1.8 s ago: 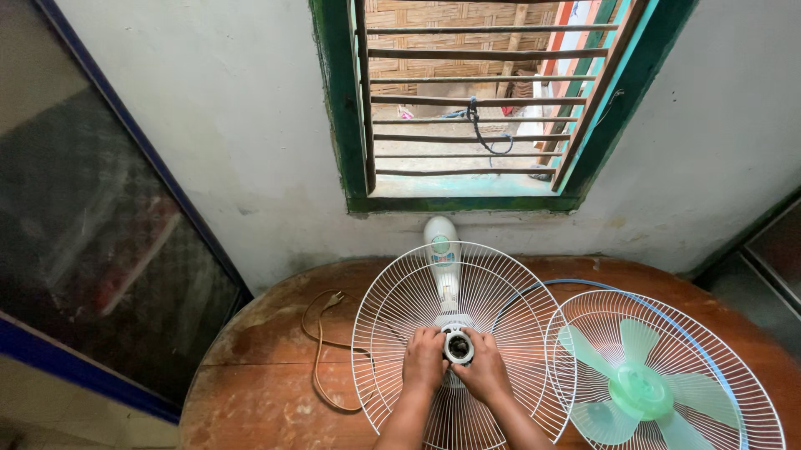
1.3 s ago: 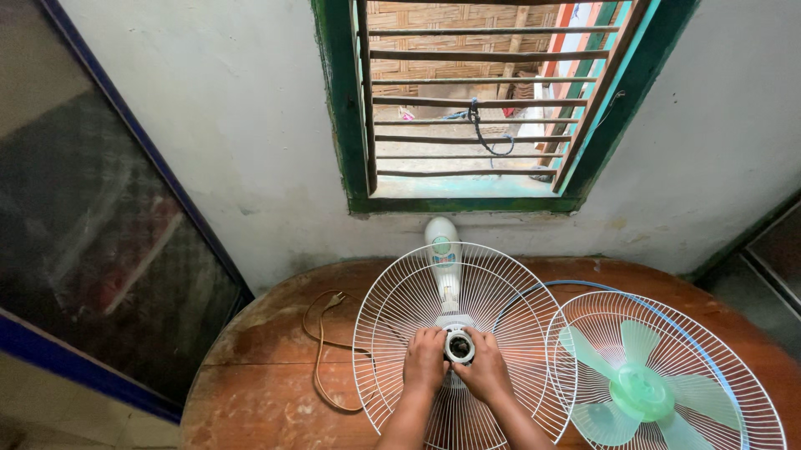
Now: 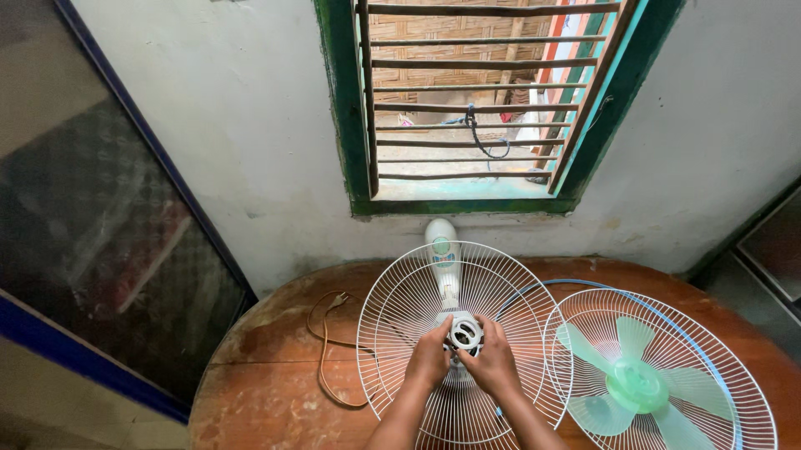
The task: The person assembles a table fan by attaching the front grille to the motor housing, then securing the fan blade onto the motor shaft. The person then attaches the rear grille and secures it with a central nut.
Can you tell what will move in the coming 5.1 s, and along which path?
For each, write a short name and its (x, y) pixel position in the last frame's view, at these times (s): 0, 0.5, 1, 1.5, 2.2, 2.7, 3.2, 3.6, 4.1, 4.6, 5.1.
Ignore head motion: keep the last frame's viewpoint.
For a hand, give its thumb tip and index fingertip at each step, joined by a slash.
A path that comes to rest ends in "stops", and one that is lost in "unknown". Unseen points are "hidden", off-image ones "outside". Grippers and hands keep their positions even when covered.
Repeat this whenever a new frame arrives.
white plastic ring nut: (466, 334) (476, 330) (492, 330) (509, 330) (561, 340) (605, 351) (632, 363) (635, 367) (633, 374) stops
left hand: (448, 354)/(450, 313) (461, 340)/(461, 310) (475, 339)/(477, 313) (490, 339)/(492, 312) (538, 349)/(541, 318) (573, 357)/(584, 328) (598, 368)/(610, 342) (604, 373)/(617, 350) (606, 382)/(616, 358) (602, 397)/(613, 366) (606, 413)/(613, 372)
right hand: (461, 352)/(479, 317) (470, 348)/(488, 316) (484, 345)/(505, 314) (501, 346)/(523, 314) (545, 353)/(570, 327) (587, 365)/(612, 340) (612, 376)/(641, 356) (617, 382)/(643, 362) (618, 390)/(640, 370) (620, 394)/(642, 372) (623, 398)/(646, 377)

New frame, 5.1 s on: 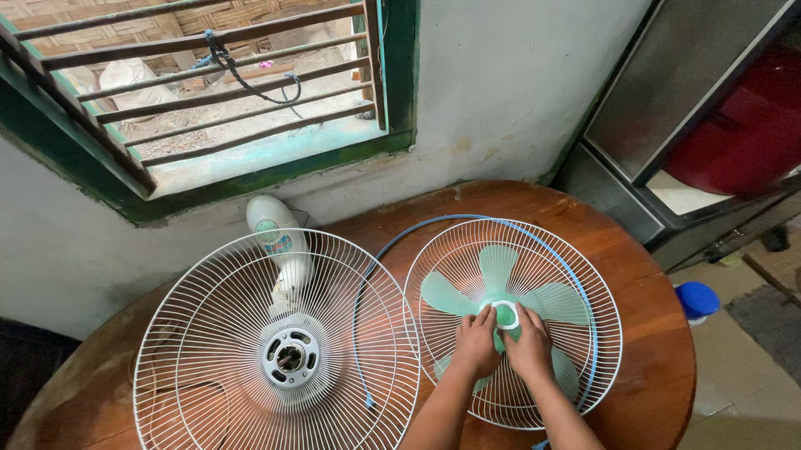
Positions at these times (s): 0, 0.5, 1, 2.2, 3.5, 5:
white wire rear fan grille: (289, 359) (289, 359) (289, 359) (289, 359) (289, 359) (316, 344)
left hand: (489, 353)/(490, 308) (489, 352)/(489, 306) (479, 332)/(477, 294) (410, 315)/(411, 273) (273, 363)/(264, 325) (221, 410)/(229, 398)
right hand: (502, 330)/(519, 302) (500, 330)/(519, 303) (495, 315)/(514, 292) (434, 297)/(447, 271) (350, 315)/(363, 286) (357, 344)/(366, 313)

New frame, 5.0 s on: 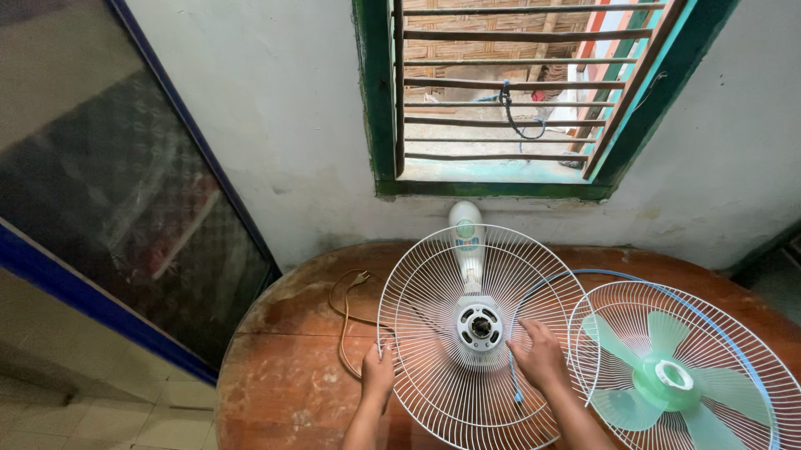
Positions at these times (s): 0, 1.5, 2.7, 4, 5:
left hand: (388, 347)/(393, 342) (391, 345)/(396, 338) (392, 346)/(399, 341) (468, 344)/(467, 314) (471, 346)/(472, 325)
right hand: (509, 343)/(521, 321) (463, 354)/(490, 317) (473, 342)/(490, 314) (469, 356)/(486, 312) (486, 350)/(490, 318)

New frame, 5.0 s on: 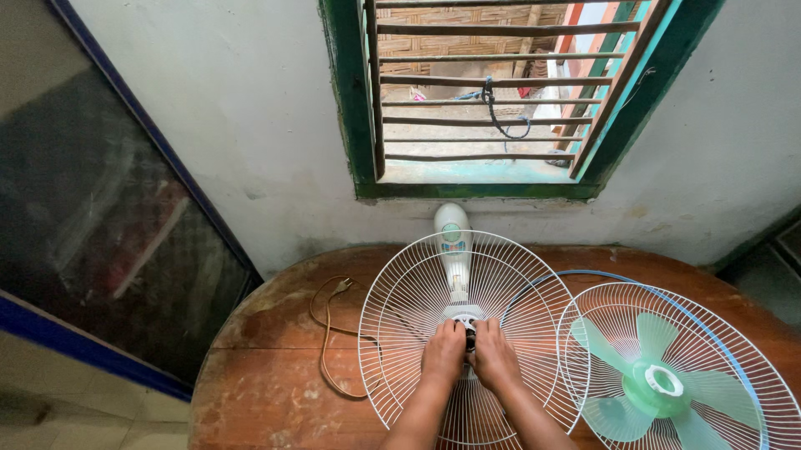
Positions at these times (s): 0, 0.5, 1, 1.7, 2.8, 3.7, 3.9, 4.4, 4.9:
left hand: (458, 355)/(458, 334) (458, 350)/(458, 331) (467, 350)/(459, 334) (469, 349)/(460, 333) (464, 346)/(462, 332) (461, 337)/(463, 336) stops
right hand: (473, 359)/(477, 325) (470, 355)/(476, 325) (483, 366)/(511, 349) (481, 361)/(493, 339) (473, 366)/(486, 329) (472, 363)/(474, 321) stops

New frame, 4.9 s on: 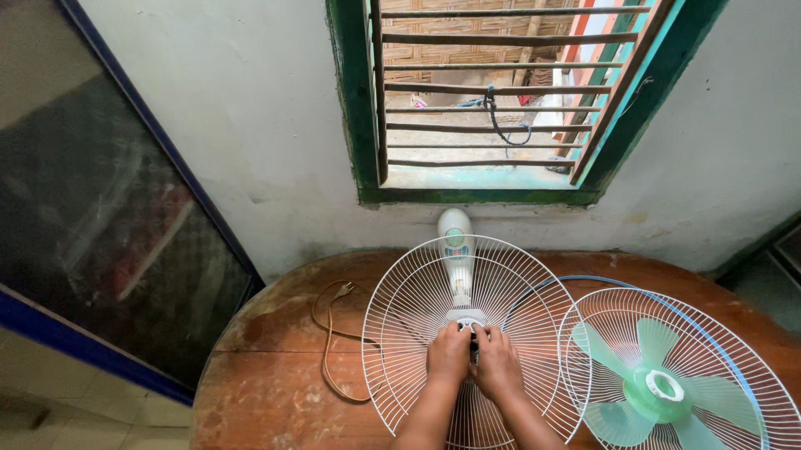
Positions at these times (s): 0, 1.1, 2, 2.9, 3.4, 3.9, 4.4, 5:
right hand: (472, 365)/(476, 322) (480, 353)/(482, 328) (478, 357)/(481, 329) (479, 358)/(479, 326) (482, 350)/(483, 327) (481, 352)/(482, 327) (473, 365)/(481, 328) (498, 361)/(505, 335)

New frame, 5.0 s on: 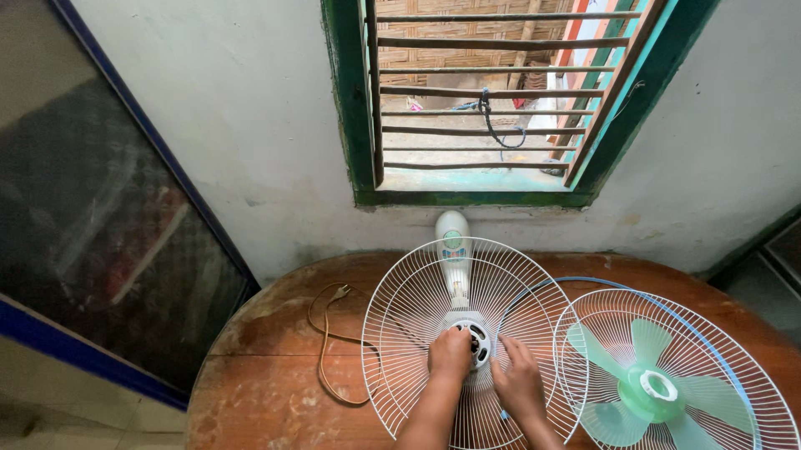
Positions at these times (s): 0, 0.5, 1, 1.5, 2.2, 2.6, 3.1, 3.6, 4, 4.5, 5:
left hand: (464, 343)/(464, 342) (462, 342)/(462, 335) (455, 354)/(458, 326) (426, 334)/(424, 312) (368, 360)/(368, 349) stops
right hand: (495, 362)/(501, 337) (542, 346)/(552, 327) (556, 355)/(569, 328) (571, 360)/(588, 334) (577, 365)/(582, 350) stops

